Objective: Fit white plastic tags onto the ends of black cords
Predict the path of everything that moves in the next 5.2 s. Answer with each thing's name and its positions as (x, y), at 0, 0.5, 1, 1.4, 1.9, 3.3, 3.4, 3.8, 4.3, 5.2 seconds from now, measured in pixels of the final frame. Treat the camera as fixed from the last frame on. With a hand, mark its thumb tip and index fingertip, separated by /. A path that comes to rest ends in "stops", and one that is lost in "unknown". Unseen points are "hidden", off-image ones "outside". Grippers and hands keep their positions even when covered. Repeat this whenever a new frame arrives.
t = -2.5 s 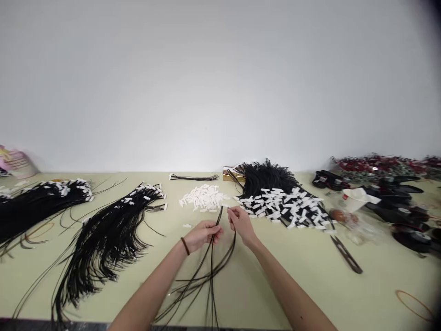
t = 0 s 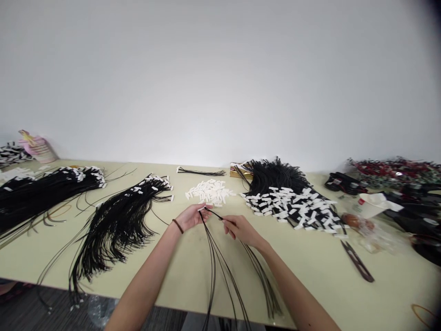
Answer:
bundle of black cords with white end connector: (218, 256) (230, 267) (226, 268) (227, 266) (228, 270) (224, 270) (224, 270) (224, 270) (224, 267) (222, 263)
white plastic tag: (192, 218) (192, 218) (190, 217) (222, 215) (223, 221) (221, 218) (220, 215) (220, 214) (219, 211) (217, 207)
left hand: (207, 204)/(212, 208) (228, 225)/(228, 232) (222, 225)/(225, 229) (220, 216)/(225, 224) (221, 219)/(221, 224) (221, 217)/(221, 223) (220, 215)/(220, 221) (220, 216)/(220, 220) (220, 214)/(220, 217) (218, 209)/(217, 212)
right hand: (223, 221)/(224, 234) (211, 213)/(207, 212) (193, 218)/(192, 217) (224, 215)/(223, 215) (226, 221)/(224, 222) (226, 220)/(223, 215) (225, 223)/(220, 220) (223, 227)/(219, 225) (226, 220)/(221, 219) (235, 217)/(231, 216)

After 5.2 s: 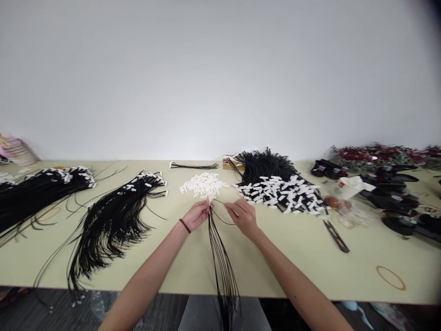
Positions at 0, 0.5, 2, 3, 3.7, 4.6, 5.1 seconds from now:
white plastic tag: (211, 199) (211, 199) (212, 198) (211, 198) (212, 199) (218, 206) (218, 207)
left hand: (212, 201)/(211, 204) (213, 202)/(212, 205) (213, 201)/(212, 205) (212, 200)/(210, 205) (213, 202)/(211, 206) (218, 208)/(217, 213) (218, 208)/(217, 213)

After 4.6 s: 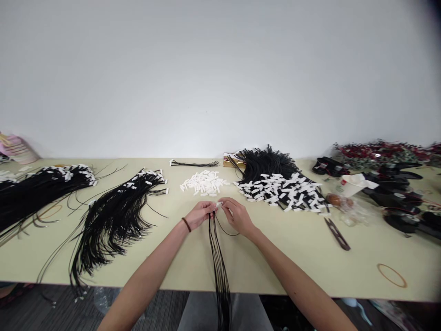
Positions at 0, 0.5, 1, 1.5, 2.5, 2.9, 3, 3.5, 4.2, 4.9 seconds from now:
white plastic tag: (218, 204) (218, 204) (218, 204) (217, 202) (213, 199) (210, 196) (210, 196) (208, 196) (208, 195) (214, 197)
left hand: (218, 205)/(217, 210) (218, 205)/(217, 211) (217, 205)/(217, 210) (217, 204)/(216, 208) (214, 200)/(213, 205) (211, 198)/(210, 203) (211, 197)/(210, 203) (209, 195)/(209, 199) (209, 195)/(209, 200) (215, 199)/(213, 205)
right hand: (224, 207)/(223, 212) (224, 207)/(223, 212) (224, 206)/(222, 211) (224, 206)/(220, 205) (239, 191)/(236, 191) (255, 184)/(253, 182) (243, 191)/(240, 192) (226, 205)/(226, 210) (226, 205)/(226, 211) (226, 204)/(224, 206)

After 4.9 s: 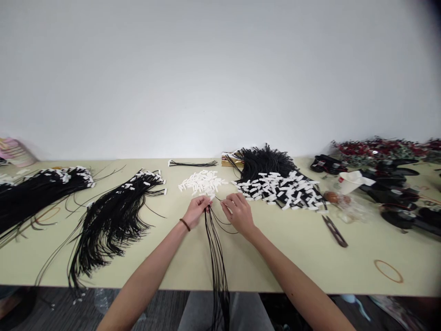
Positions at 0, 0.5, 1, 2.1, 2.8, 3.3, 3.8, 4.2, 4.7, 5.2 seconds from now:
right hand: (223, 204)/(222, 206) (223, 206)/(221, 209) (223, 205)/(222, 209) (215, 216)/(214, 211) (217, 211)/(211, 210) (217, 210)/(212, 211) (217, 211)/(212, 213) (217, 210)/(212, 210) (226, 201)/(221, 201) unknown

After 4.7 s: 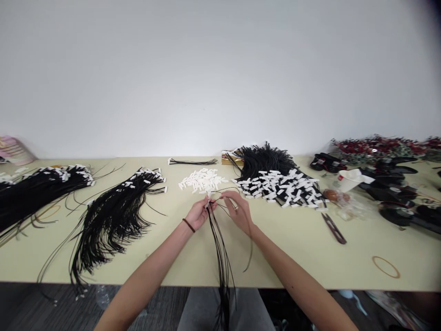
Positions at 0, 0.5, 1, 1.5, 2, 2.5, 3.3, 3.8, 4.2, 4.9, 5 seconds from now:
white plastic tag: (209, 196) (209, 195) (209, 194) (209, 195) (209, 194) (209, 194) (210, 194) (218, 200) (219, 200) (215, 197) (215, 197)
left hand: (209, 196)/(211, 199) (208, 196)/(212, 201) (209, 194)/(211, 199) (210, 193)/(212, 200) (210, 194)/(211, 200) (210, 194)/(211, 199) (211, 194)/(211, 200) (217, 200)/(217, 206) (219, 202)/(218, 208) (215, 198)/(216, 204) (215, 199)/(217, 204)

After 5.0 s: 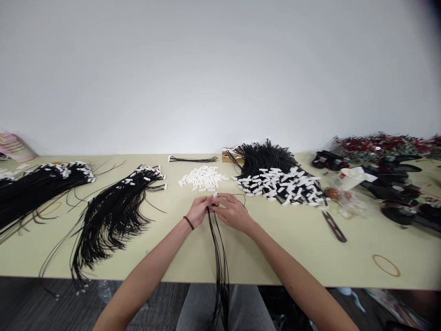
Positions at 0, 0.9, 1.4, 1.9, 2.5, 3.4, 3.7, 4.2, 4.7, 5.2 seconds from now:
white plastic tag: (214, 195) (212, 195) (206, 191) (206, 191) (206, 191) (207, 191) (207, 191) (217, 197) (219, 198) (211, 193)
left hand: (214, 196)/(216, 202) (213, 194)/(213, 201) (207, 190)/(209, 196) (208, 190)/(209, 195) (208, 190)/(209, 195) (208, 190)/(209, 195) (208, 191)/(209, 196) (217, 198)/(217, 204) (218, 199)/(218, 206) (212, 194)/(213, 199)
right hand: (218, 210)/(211, 210) (247, 181)/(241, 182) (229, 196)/(228, 200) (229, 196)/(229, 200) (229, 197)/(227, 200) (232, 194)/(233, 201) (231, 195)/(231, 200) (226, 201)/(225, 204) (225, 202)/(224, 206) (218, 209)/(213, 202)

